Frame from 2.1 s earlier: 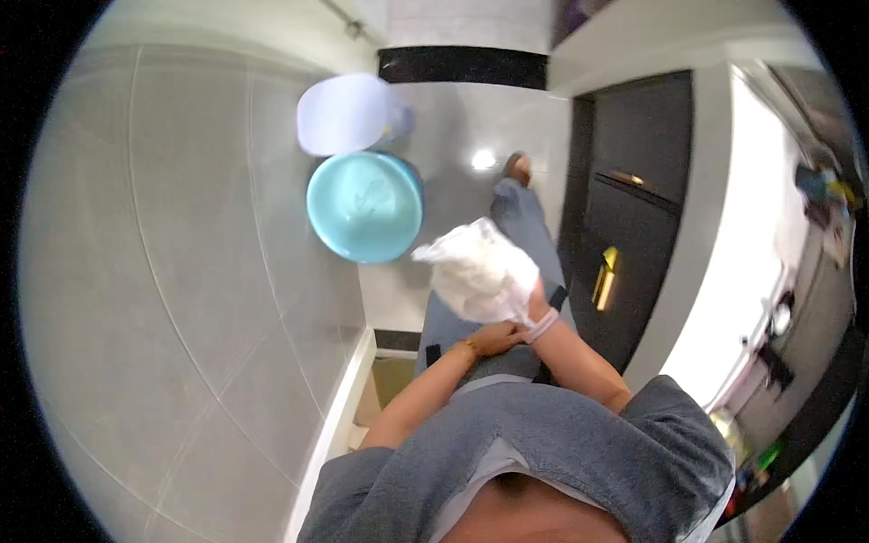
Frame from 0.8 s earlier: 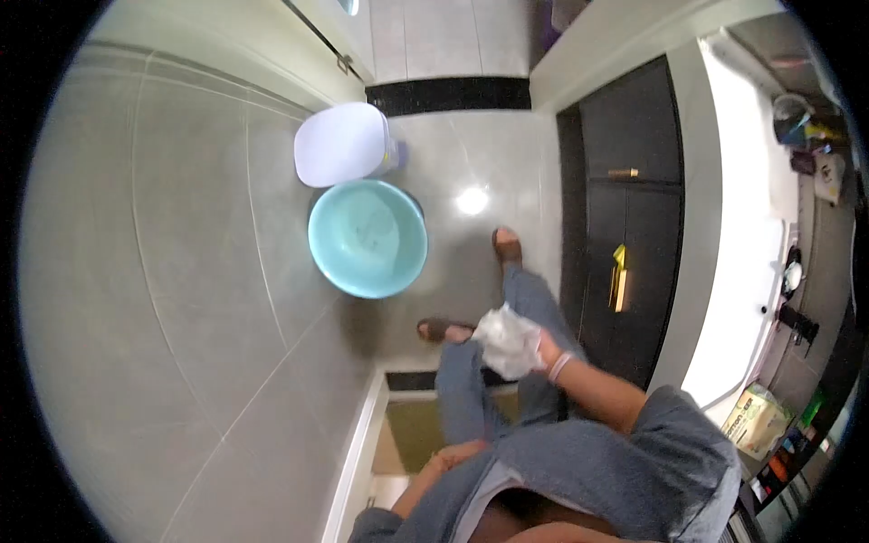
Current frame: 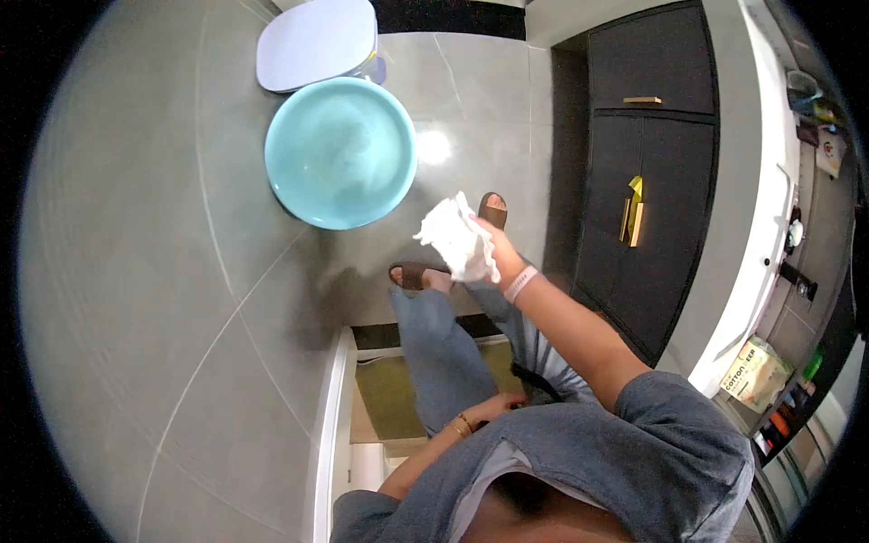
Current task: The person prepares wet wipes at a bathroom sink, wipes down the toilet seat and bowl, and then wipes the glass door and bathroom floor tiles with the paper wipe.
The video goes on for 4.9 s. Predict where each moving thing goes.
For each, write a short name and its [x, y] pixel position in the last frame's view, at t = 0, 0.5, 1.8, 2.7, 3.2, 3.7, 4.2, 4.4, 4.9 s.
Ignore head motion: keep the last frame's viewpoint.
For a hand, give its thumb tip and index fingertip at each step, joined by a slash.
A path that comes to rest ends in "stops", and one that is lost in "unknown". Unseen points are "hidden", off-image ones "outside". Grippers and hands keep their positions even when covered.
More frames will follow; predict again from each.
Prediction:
white paper wipe: [456, 238] [461, 185] [485, 111] [528, 81] [394, 60] [473, 107] [413, 89] [450, 85] [371, 32]
left hand: [523, 407]/[528, 397] [471, 195]/[460, 204] [437, 217]/[427, 213] [419, 159]/[398, 131] [412, 158]/[394, 134] [417, 159]/[397, 132] [420, 155]/[401, 128] [420, 154]/[401, 128] [406, 156]/[397, 132]
right hand: [469, 214]/[448, 216] [441, 200]/[442, 199] [484, 128]/[482, 111] [520, 72]/[534, 70] [382, 66]/[376, 54] [463, 114]/[459, 98] [410, 96]/[401, 83] [444, 93]/[433, 81] [358, 45]/[351, 34]

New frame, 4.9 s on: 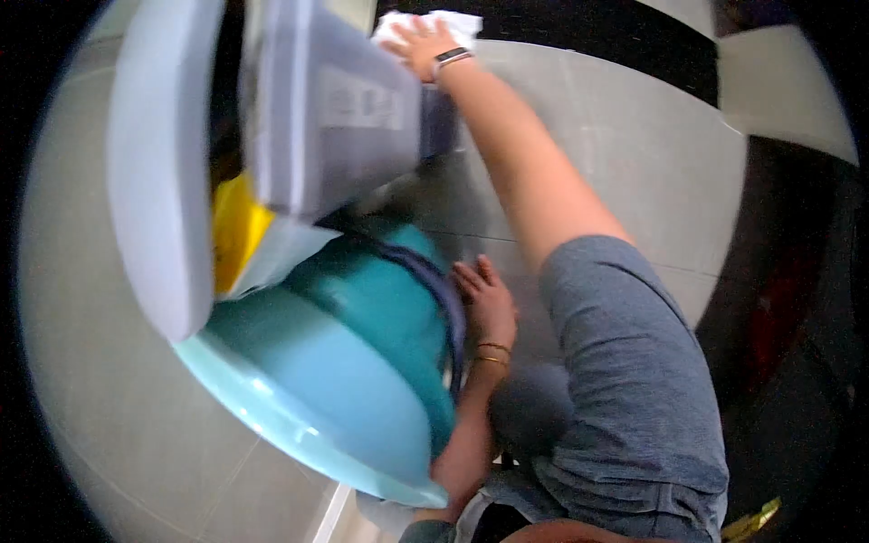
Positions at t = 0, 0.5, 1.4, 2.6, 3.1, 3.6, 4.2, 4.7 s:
white paper wipe: [426, 33] [603, 65] [691, 150] [661, 264] [478, 297] [548, 262] [631, 381] [618, 322]
left hand: [482, 294]/[471, 255] [434, 321]/[395, 272] [462, 311]/[430, 260] [460, 357]/[429, 333] [448, 370]/[417, 347] [443, 370]/[416, 349] [453, 373]/[419, 350] [457, 373]/[416, 352]
right hand: [397, 60]/[384, 36] [545, 68]/[560, 39] [674, 140]/[692, 127] [653, 258]/[668, 249] [466, 320]/[460, 298] [520, 252]/[536, 219] [631, 370]/[646, 371] [607, 305]/[637, 310]

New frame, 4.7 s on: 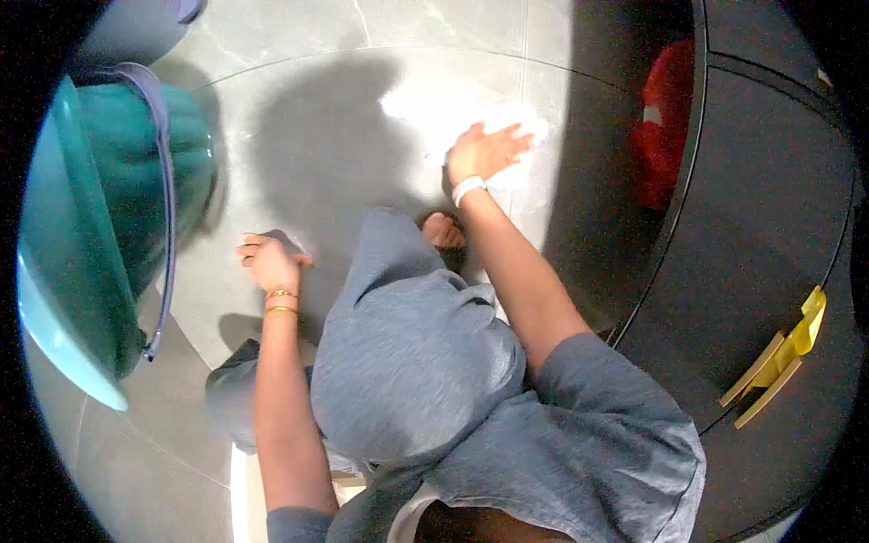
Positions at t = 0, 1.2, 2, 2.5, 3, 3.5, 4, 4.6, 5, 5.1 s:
white paper wipe: [497, 143] [307, 260] [384, 185] [428, 528] [488, 305] [525, 242] [277, 261] [503, 295] [343, 251] [337, 243]
left hand: [300, 260]/[239, 233] [260, 327]/[221, 309] [270, 325]/[212, 309] [273, 332]/[216, 309] [253, 285]/[196, 266] [231, 260]/[185, 237] stops
right hand: [475, 119]/[520, 124] [324, 276]/[291, 276] [384, 192]/[389, 167] outside/[421, 530] [512, 294]/[500, 287] [516, 225]/[535, 225] [279, 273]/[262, 264] [494, 281]/[513, 283] [334, 264]/[337, 237] [336, 261]/[327, 236]

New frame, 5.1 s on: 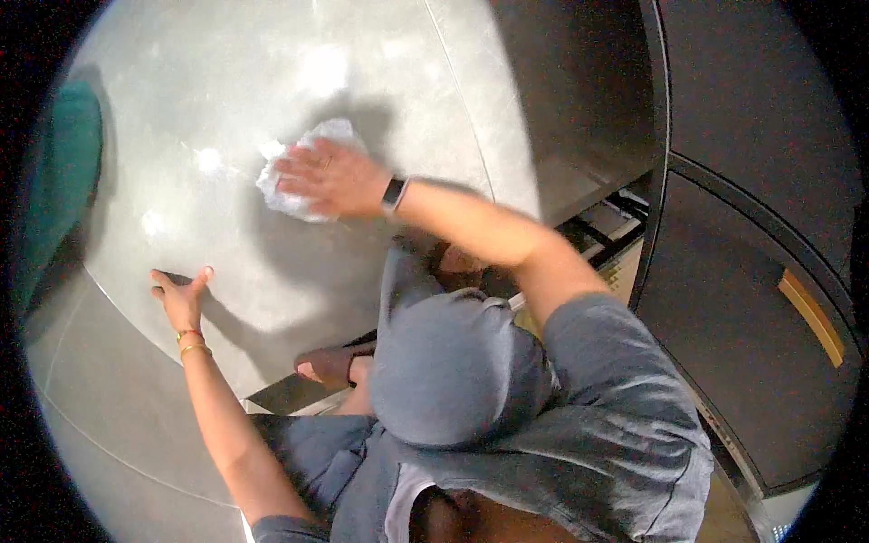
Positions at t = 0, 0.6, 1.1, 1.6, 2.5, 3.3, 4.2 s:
white paper wipe: [311, 171] [614, 173] [268, 68] [315, 63] [192, 187] [152, 203] [120, 94]
teal bucket with stacked basins: [58, 176] [58, 176] [58, 176] [58, 176] hidden hidden outside
right hand: [320, 197]/[292, 165] [623, 136]/[618, 141] [261, 105]/[247, 73] [317, 99]/[289, 71] [197, 215]/[169, 203] [187, 218]/[160, 199] [107, 119]/[104, 87]

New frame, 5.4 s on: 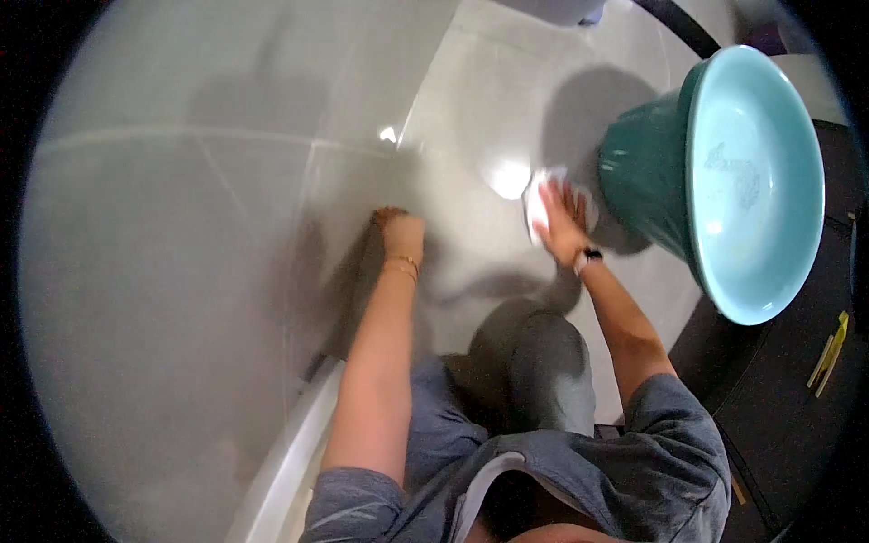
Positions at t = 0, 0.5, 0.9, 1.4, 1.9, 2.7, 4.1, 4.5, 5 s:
white paper wipe: [554, 206] [442, 295] [422, 238] [419, 310] [487, 294] [515, 291] [399, 248] [389, 321] [550, 279]
left hand: [402, 230]/[399, 226] [362, 223]/[354, 199] [231, 241]/[219, 213] [339, 350]/[332, 340] [370, 432]/[368, 426] [428, 534]/[424, 537] unknown
right hand: [533, 215]/[543, 180] [447, 301]/[431, 272] [405, 252]/[403, 213] [414, 331]/[398, 304] [494, 320]/[473, 297] [519, 308]/[498, 285] [386, 264]/[387, 235] [391, 331]/[377, 305] [545, 287]/[553, 260]

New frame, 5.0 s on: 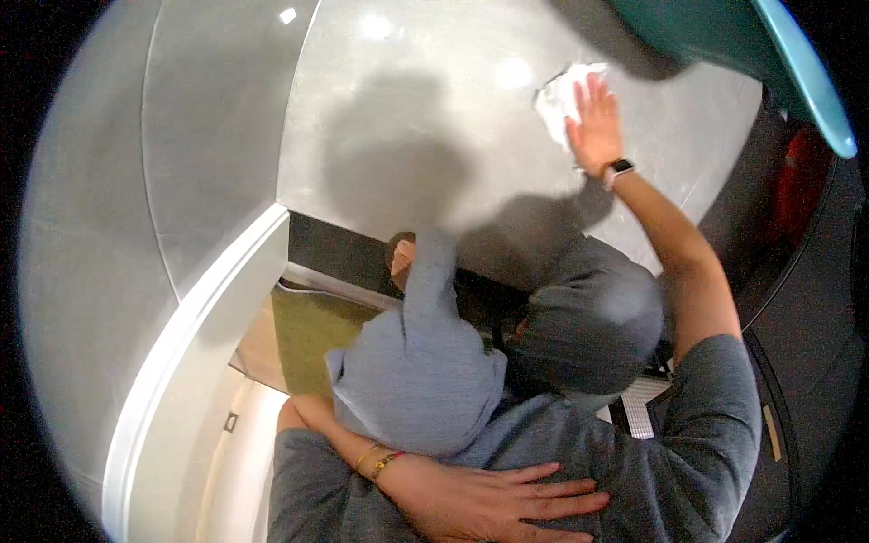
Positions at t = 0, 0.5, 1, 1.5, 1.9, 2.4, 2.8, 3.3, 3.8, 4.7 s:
white paper wipe: [570, 105] [557, 201] [648, 290] [760, 88] [729, 40] outside [664, 101] [667, 139] [655, 146] [502, 211]
teal bucket with stacked basins: [747, 48] [747, 48] [747, 48] [747, 48] outside hidden hidden hidden hidden hidden
right hand: [564, 115]/[573, 79] [552, 214]/[555, 181] [652, 283]/[651, 288] [769, 95]/[774, 88] [751, 8]/outside outside [670, 111]/[674, 94] [648, 134]/[665, 118] [632, 145]/[651, 128] [511, 241]/[519, 211]

